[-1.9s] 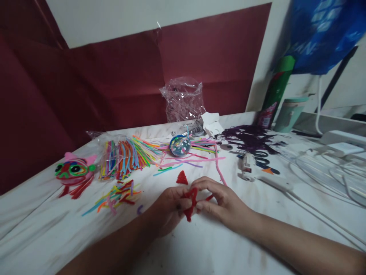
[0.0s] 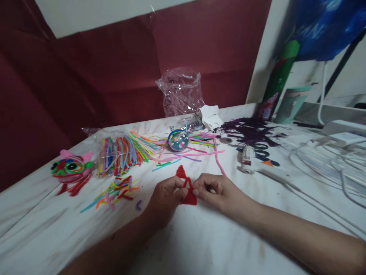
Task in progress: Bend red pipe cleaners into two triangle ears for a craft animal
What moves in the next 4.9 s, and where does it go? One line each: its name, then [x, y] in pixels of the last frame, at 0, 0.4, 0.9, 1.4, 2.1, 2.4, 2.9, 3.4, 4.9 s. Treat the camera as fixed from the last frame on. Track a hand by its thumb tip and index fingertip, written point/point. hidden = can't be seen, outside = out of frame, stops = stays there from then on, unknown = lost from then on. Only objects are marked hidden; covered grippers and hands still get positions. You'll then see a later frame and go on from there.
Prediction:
red pipe cleaner triangle: [189, 192] [191, 196] [188, 192] [194, 181] [189, 189] [190, 190] [194, 202] [189, 186] [196, 187]
left hand: [190, 188]/[184, 197] [190, 193]/[185, 199] [185, 185]/[184, 194] [190, 186]/[190, 188] [188, 184]/[186, 191] [188, 185]/[186, 193] [194, 195]/[191, 201] [175, 173]/[184, 184] [190, 191]/[190, 191]
right hand: [195, 189]/[196, 196] [193, 190]/[197, 200] [196, 177]/[201, 195] [196, 179]/[200, 187] [191, 194]/[196, 198] [190, 195]/[196, 199] [195, 182]/[203, 197] [193, 183]/[200, 194] [193, 188]/[197, 194]

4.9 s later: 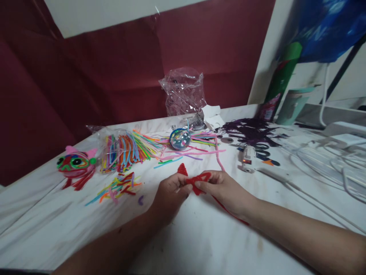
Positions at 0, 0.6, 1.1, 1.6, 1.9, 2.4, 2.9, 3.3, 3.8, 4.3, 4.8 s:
red pipe cleaner triangle: [197, 183] [191, 178] [190, 183] [187, 184] [189, 187] [191, 196] [189, 194] [196, 184] [192, 186] stops
left hand: [192, 186]/[191, 187] [180, 176]/[179, 183] [190, 183]/[188, 189] [187, 181]/[186, 190] [191, 184]/[189, 190] [194, 193]/[191, 198] [192, 191]/[191, 191] [188, 189]/[194, 188] [187, 183]/[191, 186] [190, 186]/[191, 190] [191, 187]/[193, 189]
right hand: [194, 184]/[198, 189] [194, 183]/[201, 190] [198, 187]/[194, 192] [194, 186]/[193, 192] [194, 186]/[194, 192] [195, 195]/[197, 199] [199, 198]/[192, 199] [197, 186]/[196, 183] [196, 188]/[205, 202] [197, 191]/[205, 204] [198, 191]/[202, 202]

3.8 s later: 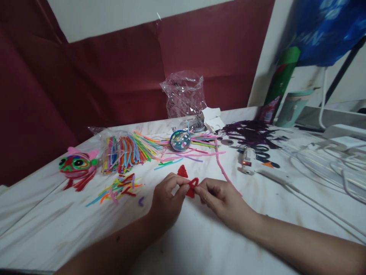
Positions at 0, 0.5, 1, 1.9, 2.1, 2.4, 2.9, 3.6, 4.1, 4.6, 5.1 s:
red pipe cleaner triangle: [192, 187] [193, 190] [193, 189] [191, 191] [191, 191] [192, 194] [186, 192] [191, 187] [193, 186] stops
left hand: [188, 184]/[191, 187] [190, 187]/[191, 191] [191, 188]/[193, 190] [189, 188]/[191, 192] [187, 182]/[191, 188] [192, 188]/[191, 195] [187, 182]/[186, 190] [193, 190]/[193, 193] [190, 184]/[192, 192] [186, 179]/[189, 187] [189, 185]/[190, 193]
right hand: [196, 189]/[204, 203] [197, 192]/[205, 205] [198, 193]/[202, 203] [194, 193]/[204, 206] [192, 190]/[200, 201] [192, 194]/[203, 203] [194, 182]/[197, 199] [194, 191]/[198, 194] [197, 187]/[200, 191] stops

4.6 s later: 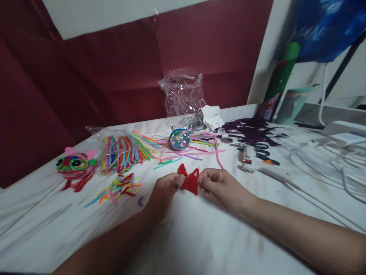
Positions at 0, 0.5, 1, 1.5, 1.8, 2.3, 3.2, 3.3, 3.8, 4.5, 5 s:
red pipe cleaner triangle: [191, 183] [192, 183] [190, 186] [187, 188] [185, 183] [192, 190] [194, 184] [193, 184] [192, 184] [193, 189] [193, 188]
left hand: [185, 178]/[189, 186] [189, 184]/[190, 192] [189, 184]/[190, 188] [190, 188]/[189, 193] [187, 184]/[186, 188] [191, 193]/[193, 196] [192, 186]/[193, 189] [192, 186]/[192, 189] [192, 187]/[193, 191] stops
right hand: [196, 182]/[201, 188] [198, 185]/[201, 189] [196, 190]/[195, 191] [197, 189]/[195, 194] [199, 184]/[198, 188] [198, 193]/[193, 197] [198, 182]/[198, 190] [197, 184]/[197, 191] [197, 188]/[197, 192] [198, 191]/[202, 197] [196, 190]/[200, 194]

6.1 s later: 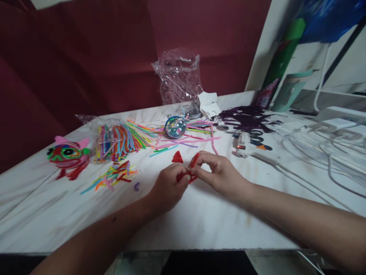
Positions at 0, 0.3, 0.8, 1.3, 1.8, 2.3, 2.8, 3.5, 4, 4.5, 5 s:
red pipe cleaner triangle: [190, 173] [183, 174] [178, 174] [182, 174] [180, 167] [183, 170] [184, 168] [184, 175] [182, 173] [185, 170] [182, 167]
left hand: [187, 177]/[186, 184] [183, 168]/[183, 174] [179, 167]/[179, 173] [179, 164]/[185, 175] [179, 165]/[181, 170] [182, 170]/[185, 172] [184, 169]/[187, 174] [183, 168]/[180, 176] [181, 163]/[186, 172] [182, 167]/[181, 167] [182, 166]/[181, 167]
right hand: [192, 169]/[193, 174] [195, 176]/[188, 180] [193, 177]/[184, 180] [187, 171]/[189, 179] [188, 166]/[189, 175] [190, 173]/[191, 182] [192, 176]/[194, 184] [188, 169]/[187, 176] [189, 168]/[191, 172] [186, 166]/[190, 174] [186, 170]/[191, 177]

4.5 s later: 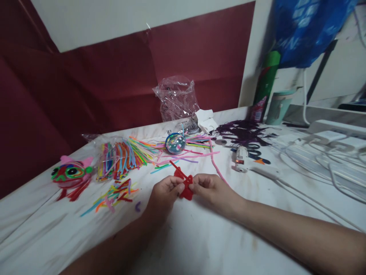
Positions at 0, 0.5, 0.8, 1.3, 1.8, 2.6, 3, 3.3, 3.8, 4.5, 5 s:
red pipe cleaner triangle: [186, 189] [184, 185] [183, 184] [185, 181] [187, 181] [185, 190] [186, 194] [184, 192] [184, 193] [185, 191] [184, 190]
left hand: [183, 185]/[182, 185] [183, 184]/[183, 185] [176, 177]/[182, 186] [181, 183]/[181, 189] [180, 182]/[183, 188] [185, 188]/[186, 191] [185, 190]/[185, 196] [183, 188]/[183, 193] [186, 189]/[184, 196] stops
right hand: [187, 185]/[192, 193] [188, 188]/[192, 195] [188, 191]/[194, 196] [190, 180]/[194, 191] [190, 181]/[194, 192] [190, 182]/[189, 187] [192, 190]/[185, 189] [188, 189]/[190, 194] [187, 190]/[190, 197] [186, 192]/[190, 198] [189, 187]/[193, 196]

